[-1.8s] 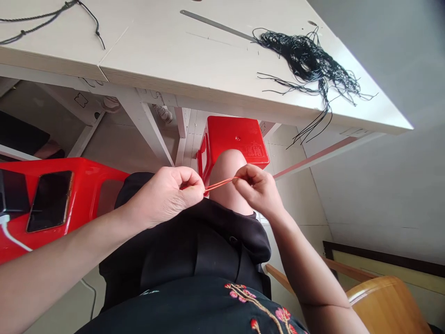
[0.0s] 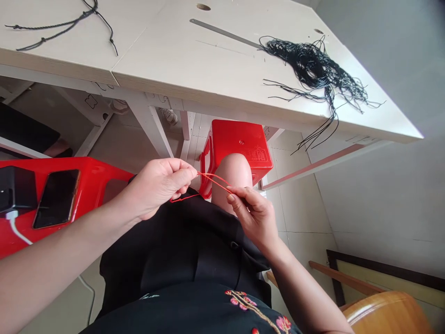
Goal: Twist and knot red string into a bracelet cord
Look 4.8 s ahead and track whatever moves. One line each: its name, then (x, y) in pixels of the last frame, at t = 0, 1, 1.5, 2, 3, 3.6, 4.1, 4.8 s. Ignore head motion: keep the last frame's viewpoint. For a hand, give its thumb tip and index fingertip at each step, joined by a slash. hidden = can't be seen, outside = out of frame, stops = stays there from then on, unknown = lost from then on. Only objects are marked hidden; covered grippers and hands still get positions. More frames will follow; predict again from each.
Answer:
thin red string: (211, 179) (210, 186) (213, 200) (210, 193) (211, 185) (216, 177) (218, 175) (220, 180)
left hand: (200, 176)/(195, 182) (211, 185)/(211, 191) (212, 201)/(208, 208) (208, 197)/(205, 204) (210, 185)/(209, 191) (213, 174)/(209, 182) (219, 176)/(216, 181) (220, 175)/(216, 180)
right hand: (229, 196)/(222, 192) (215, 187)/(218, 200) (218, 175)/(216, 179) (222, 190)/(217, 192) (207, 186)/(213, 190) (226, 176)/(225, 176) (213, 186)/(213, 190) (219, 190)/(226, 195)

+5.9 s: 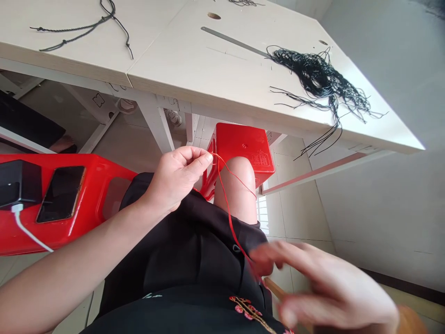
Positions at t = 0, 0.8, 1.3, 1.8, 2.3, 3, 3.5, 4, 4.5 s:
thin red string: (222, 181) (226, 175) (227, 181) (226, 186) (222, 183) (231, 181) (226, 180) (226, 182) (225, 194)
left hand: (212, 157)/(210, 162) (226, 173)/(225, 179) (230, 183)/(231, 184) (230, 189)/(223, 196) (224, 186)/(215, 192) (222, 190)/(216, 196) (226, 186)/(220, 191) (222, 185)/(217, 193) (219, 195)/(216, 201)

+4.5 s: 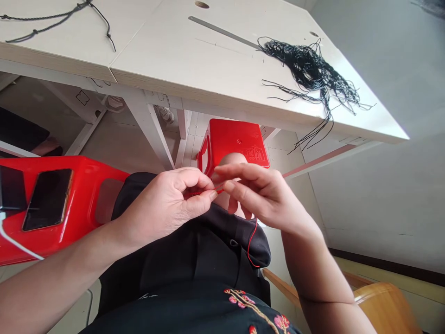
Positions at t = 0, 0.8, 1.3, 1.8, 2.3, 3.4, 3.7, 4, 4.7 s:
thin red string: (220, 192) (218, 186) (221, 186) (210, 184) (212, 185) (204, 178) (199, 183) (201, 184) (189, 174)
left hand: (214, 193)/(211, 199) (221, 195)/(218, 198) (208, 193)/(209, 198) (207, 189)/(206, 196) (211, 185)/(212, 184) (204, 181)/(207, 175) (193, 183)/(206, 176) (195, 186)/(200, 173) (189, 173)/(190, 176)
right hand: (227, 185)/(217, 178) (218, 178)/(217, 190) (233, 176)/(236, 189) (213, 187)/(210, 189) (214, 181)/(219, 191) (209, 182)/(211, 192) (210, 185)/(213, 197) (213, 180)/(215, 192) (191, 178)/(197, 183)

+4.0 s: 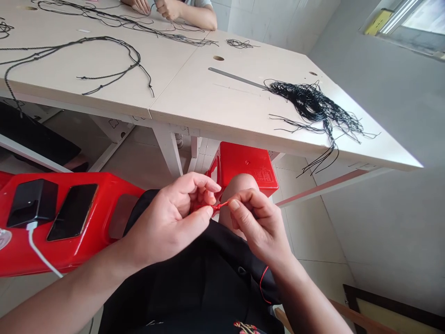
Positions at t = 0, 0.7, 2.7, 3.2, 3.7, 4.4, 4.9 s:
thin red string: (219, 206) (209, 196) hidden hidden hidden (197, 140) (199, 152)
left hand: (214, 207)/(219, 196) (209, 196)/(209, 198) unknown
right hand: (230, 203)/(231, 214) (211, 200)/(215, 204) unknown

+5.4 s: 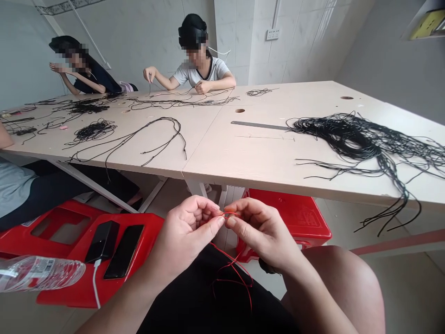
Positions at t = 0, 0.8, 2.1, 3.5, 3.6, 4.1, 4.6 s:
thin red string: (225, 215) (229, 220) (233, 220) (235, 215) (235, 215) (237, 211) (220, 212)
left hand: (223, 217)/(219, 214) (225, 221)/(227, 210) (228, 220)/(227, 230) (231, 215)/(230, 220) (232, 214)/(232, 220) (235, 213)/(237, 215) (215, 210)/(220, 216)
right hand: (227, 219)/(225, 216) (230, 216)/(234, 228) (238, 217)/(240, 225) (239, 219)/(242, 222) (238, 218)/(241, 224) (239, 214)/(241, 221) (221, 210)/(225, 221)

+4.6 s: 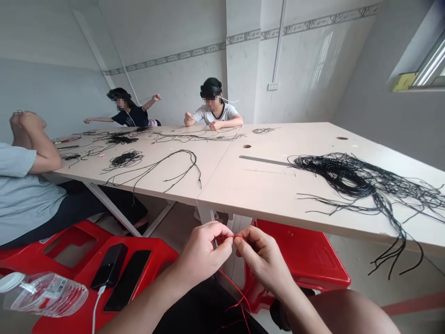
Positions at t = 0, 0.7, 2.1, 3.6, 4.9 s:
thin red string: (234, 238) (215, 209) (229, 234) (230, 240) (235, 238)
left hand: (230, 235)/(233, 241) (215, 207)/(214, 213) (224, 232)/(224, 239) (227, 243)/(230, 248) (235, 236)/(231, 245)
right hand: (235, 235)/(237, 246) (217, 205)/(220, 212) (232, 231)/(235, 240) (235, 232)/(239, 241) (236, 241)/(238, 247)

